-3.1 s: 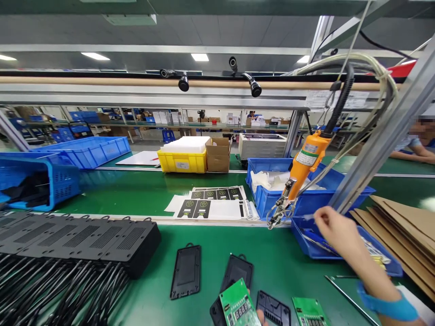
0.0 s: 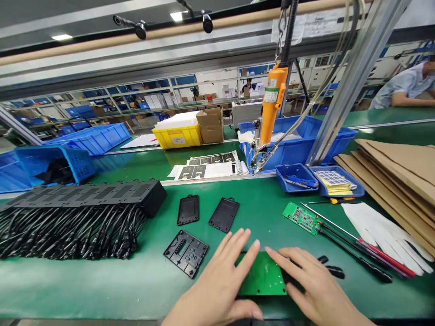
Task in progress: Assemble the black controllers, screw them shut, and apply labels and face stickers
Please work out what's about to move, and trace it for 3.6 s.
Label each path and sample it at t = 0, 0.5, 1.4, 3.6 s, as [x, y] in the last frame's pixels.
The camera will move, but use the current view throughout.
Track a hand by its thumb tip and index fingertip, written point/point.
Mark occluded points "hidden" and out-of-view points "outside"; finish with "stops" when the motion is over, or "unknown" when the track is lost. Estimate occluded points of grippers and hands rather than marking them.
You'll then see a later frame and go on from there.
green circuit board with cables: [262, 274] [256, 272] [253, 272] hidden
left hand: outside/[257, 245] [269, 308]/[259, 258] [263, 318]/[259, 260] [234, 219]/[225, 198]
right hand: [292, 274]/[266, 251] [284, 277]/[272, 279] [280, 265]/[270, 267] unknown

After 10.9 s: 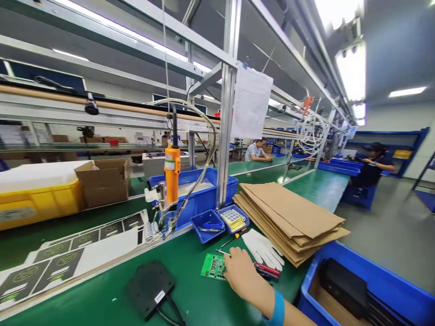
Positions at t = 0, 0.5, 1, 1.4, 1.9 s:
green circuit board with cables: [216, 267] [210, 257] outside outside outside
right hand: [221, 273]/[223, 265] [233, 278]/[229, 295] outside outside outside

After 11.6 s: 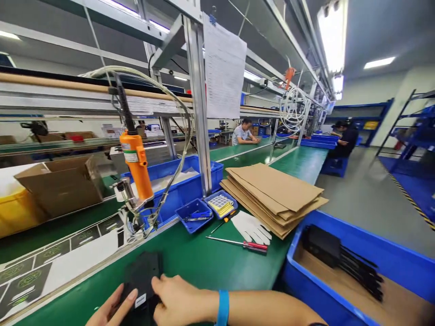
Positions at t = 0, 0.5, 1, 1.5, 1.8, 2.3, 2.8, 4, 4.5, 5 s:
orange electric screwdriver: [137, 168] [137, 168] [139, 170] [137, 181] [136, 182] [141, 180] [152, 178] [134, 168] [133, 191] [115, 199]
black controller housing: [141, 288] [145, 296] [147, 291] [149, 290] [150, 289] [146, 290] [143, 288] [150, 284] [149, 284] [129, 298]
black controller back cover: [141, 284] [145, 293] [146, 288] [149, 287] [149, 287] [145, 288] [142, 285] [150, 281] [149, 281] [128, 296]
right hand: [155, 315]/[149, 291] [141, 202]/[151, 174] [120, 173]/[120, 176] [124, 181]/[120, 189] [122, 187]/[122, 193] [127, 184]/[125, 189] [139, 181]/[135, 187] [121, 172]/[114, 181] [121, 195]/[121, 203] [105, 212]/[111, 219]

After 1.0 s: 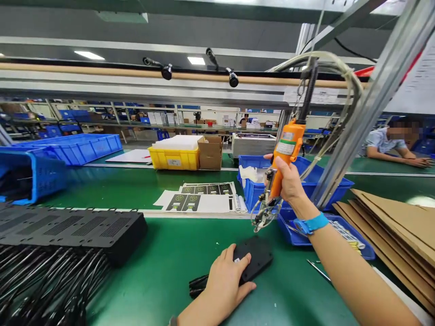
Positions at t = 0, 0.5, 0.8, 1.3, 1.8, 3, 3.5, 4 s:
orange electric screwdriver: [285, 158] [281, 168] [281, 170] [291, 170] [305, 172] [305, 158] [289, 179] [279, 181]
black controller housing: [250, 260] [252, 261] [253, 261] [250, 259] [247, 254] [253, 256] [252, 256] [238, 253]
black controller back cover: [250, 257] [252, 258] [252, 258] [250, 256] [247, 251] [253, 253] [252, 253] [237, 250]
left hand: [248, 288]/[249, 257] [251, 289]/[250, 257] [252, 291]/[250, 256] [242, 285]/[248, 254] [241, 272]/[245, 250] [246, 273]/[250, 251] [245, 263]/[246, 250] [245, 264]/[236, 258]
right hand: [277, 157]/[266, 159] [279, 166]/[264, 170] [276, 171]/[264, 174] [288, 171]/[273, 173] [303, 172]/[283, 174] [307, 160]/[281, 164] [290, 180]/[271, 184] [278, 190]/[266, 195]

